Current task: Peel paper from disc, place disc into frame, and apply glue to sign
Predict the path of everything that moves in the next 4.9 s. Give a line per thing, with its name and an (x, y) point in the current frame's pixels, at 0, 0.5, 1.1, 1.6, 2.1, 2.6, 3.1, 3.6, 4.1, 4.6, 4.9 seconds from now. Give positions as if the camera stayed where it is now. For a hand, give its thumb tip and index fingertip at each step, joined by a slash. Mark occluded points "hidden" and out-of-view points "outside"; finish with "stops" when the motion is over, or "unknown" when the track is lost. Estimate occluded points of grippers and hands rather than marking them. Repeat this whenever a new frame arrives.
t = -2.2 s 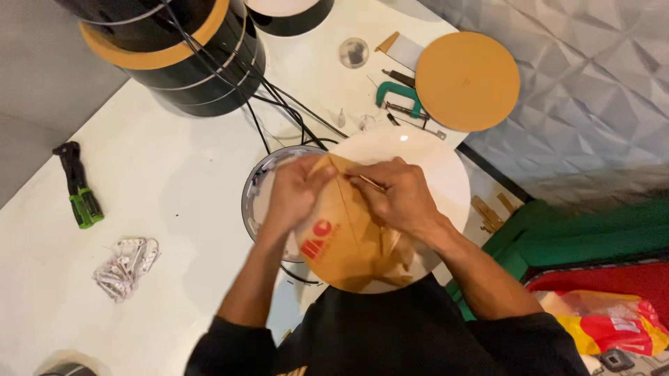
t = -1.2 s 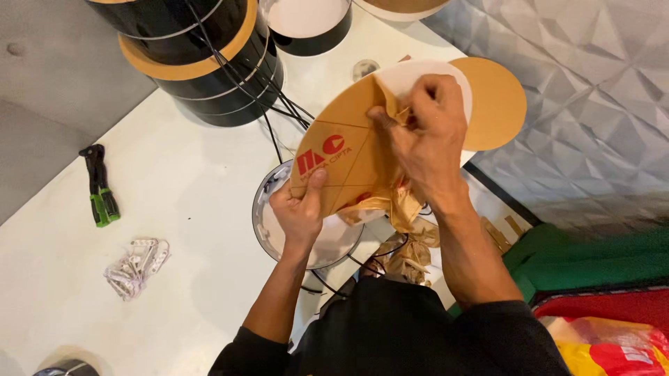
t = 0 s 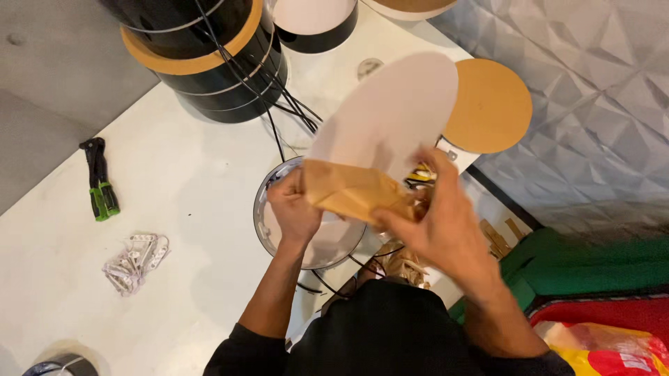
white acrylic disc: (382, 127) (398, 141) (401, 139) (381, 121) (383, 127) (340, 123) (371, 171) (446, 239) (442, 257) (375, 210) (324, 187)
brown backing paper: (355, 193) (371, 169) (350, 185) (365, 190) (348, 207) (452, 242) (435, 282) hidden hidden hidden hidden
round black sign frame with cord: (309, 214) (309, 214) (309, 214) (309, 214) (309, 214) (309, 214) (309, 214) (309, 214) (309, 214) (283, 214) (277, 217)
left hand: (331, 179)/(322, 191) (341, 200)/(335, 216) (333, 195)/(336, 214) (327, 170)/(329, 180) (312, 174)/(334, 202) (233, 157)/(263, 178) (263, 191)/(262, 217) (346, 189)/(346, 212) (369, 173)/(372, 171) (269, 205)/(247, 200) (264, 217)/(267, 209)
right hand: (375, 218)/(415, 159) (385, 146)/(395, 128) (353, 204)/(367, 211) (346, 219)/(371, 195) (347, 214)/(342, 171) (443, 263)/(436, 230) (456, 239)/(459, 224) (449, 180)/(445, 154) (446, 180)/(442, 185) (419, 174)/(417, 166) (360, 164)/(360, 162)

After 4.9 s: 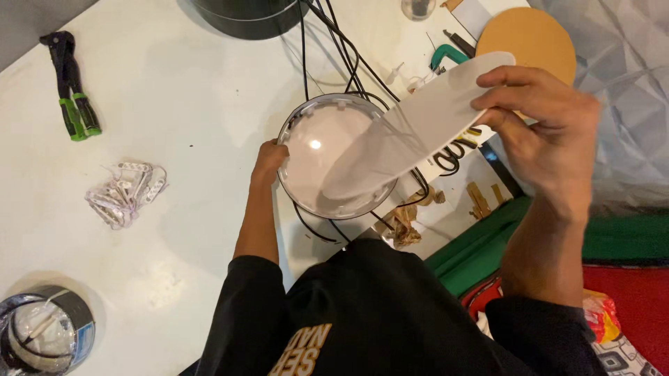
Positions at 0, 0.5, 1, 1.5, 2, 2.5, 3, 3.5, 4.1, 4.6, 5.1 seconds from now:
white acrylic disc: (418, 127) (437, 202) (453, 196) (371, 162) (347, 171) (341, 185) (326, 202) (329, 205) (336, 196) (349, 200) (358, 193)
round black sign frame with cord: (338, 156) (329, 153) (358, 167) (346, 130) (332, 130) (332, 145) (320, 164) (313, 169) (332, 159) (356, 162) (349, 164)
left hand: (285, 154)/(285, 145) (276, 191)/(254, 141) (293, 224)/(261, 195) (279, 182)/(239, 159) (285, 170)/(252, 160) (299, 200)/(261, 165) (324, 229)/(250, 166) (329, 216)/(250, 180) (336, 206)/(303, 133) (336, 210)/(322, 145) (333, 210)/(318, 153)
right hand: (476, 105)/(480, 102) (520, 181)/(511, 171) (504, 191)/(498, 178) (424, 142)/(426, 138) (386, 145)/(386, 143) (367, 165)/(368, 162) (338, 192)/(339, 189) (338, 197)/(339, 195) (342, 192)/(342, 191) (354, 187)/(347, 185) (393, 173)/(394, 172)

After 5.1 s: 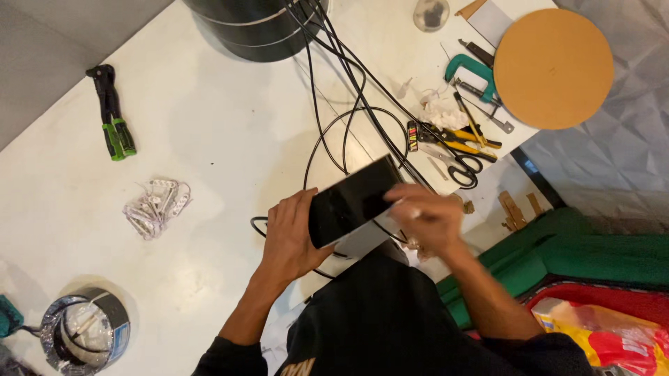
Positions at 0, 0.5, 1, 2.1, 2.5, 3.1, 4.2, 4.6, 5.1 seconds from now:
white acrylic disc: (358, 228) (361, 271) (327, 229) (332, 176) (337, 172) (344, 184) (316, 200) (303, 217) (311, 209)
round black sign frame with cord: (343, 205) (343, 240) (306, 209) (318, 157) (322, 153) (334, 164) (309, 167) stops
bunch of black cables: (368, 113) (366, 114) (378, 125) (385, 125) (402, 119) (382, 107) stops
left hand: (333, 244)/(317, 190) (323, 283)/(308, 229) (292, 258)/(260, 204) (306, 198)/(283, 144) (308, 195)/(286, 139) (318, 203)/(303, 145) (313, 215)/(290, 142) (310, 213)/(290, 145) (317, 205)/(299, 144)
right hand: (391, 210)/(392, 207) (320, 175)/(305, 161) (362, 188)/(354, 180) (393, 187)/(386, 177) (438, 171)/(429, 163) (386, 175)/(390, 155) (337, 200)/(335, 194) (334, 213)/(337, 213) (347, 203)/(349, 203)

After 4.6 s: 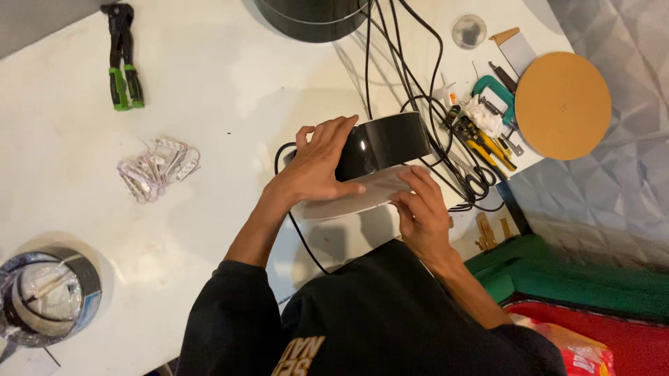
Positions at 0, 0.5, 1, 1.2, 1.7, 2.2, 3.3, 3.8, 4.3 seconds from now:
white acrylic disc: (358, 194) (366, 187) (370, 174) (365, 178) (359, 169) (355, 175) (364, 169) stops
left hand: (366, 191)/(357, 119) (375, 184)/(368, 119) (339, 163)/(327, 139) (309, 225)/(282, 218) (212, 203)/(210, 188) (298, 181)/(264, 131) (366, 178)/(340, 116) (362, 174)/(339, 114) (363, 172)/(341, 116)
right hand: (390, 194)/(393, 195) (401, 187)/(404, 188) (397, 166)/(399, 166) (400, 164)/(401, 164) (399, 165)/(401, 164) (390, 168)/(387, 168) stops

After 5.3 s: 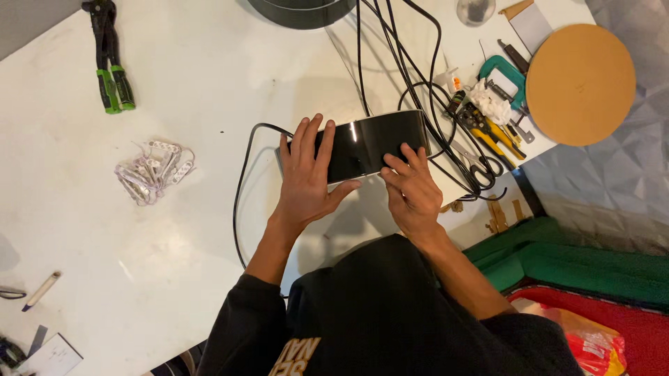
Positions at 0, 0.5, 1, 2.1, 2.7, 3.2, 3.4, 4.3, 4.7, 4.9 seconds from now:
white acrylic disc: (359, 178) (356, 177) (355, 178) (355, 178) (371, 174) stops
plain white glue bottle: (444, 79) (444, 79) (444, 79) (444, 79) (444, 79) (447, 80) (448, 82) (532, 8) (529, 50) (522, 80)
left hand: (365, 183)/(333, 122) (360, 185)/(348, 133) (358, 179)/(342, 131) (361, 181)/(327, 125) stops
right hand: (382, 170)/(380, 169) (380, 171)/(376, 169) (379, 171)/(376, 171) (377, 170)/(374, 170) (464, 100)/(465, 92) (446, 90)/(452, 72) (453, 87)/(453, 73) (542, 9)/outside (530, 54)/(546, 29) (516, 79)/(530, 54)

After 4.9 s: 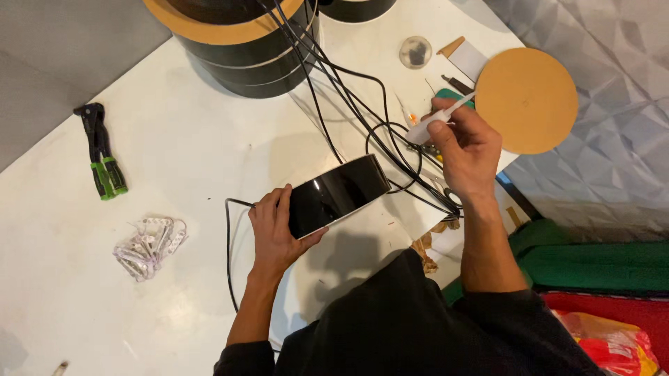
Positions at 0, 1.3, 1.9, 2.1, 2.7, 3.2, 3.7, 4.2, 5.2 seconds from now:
plain white glue bottle: (429, 127) (396, 106) stops
glue bottle with orange label: (412, 118) hidden (409, 114) (428, 109) (359, 240) stops
right hand: (431, 124)/(437, 102) (396, 113)/(398, 99) (409, 121)/(414, 114) (417, 104)/(427, 99) (345, 244)/(348, 226) (342, 245)/(346, 230) stops

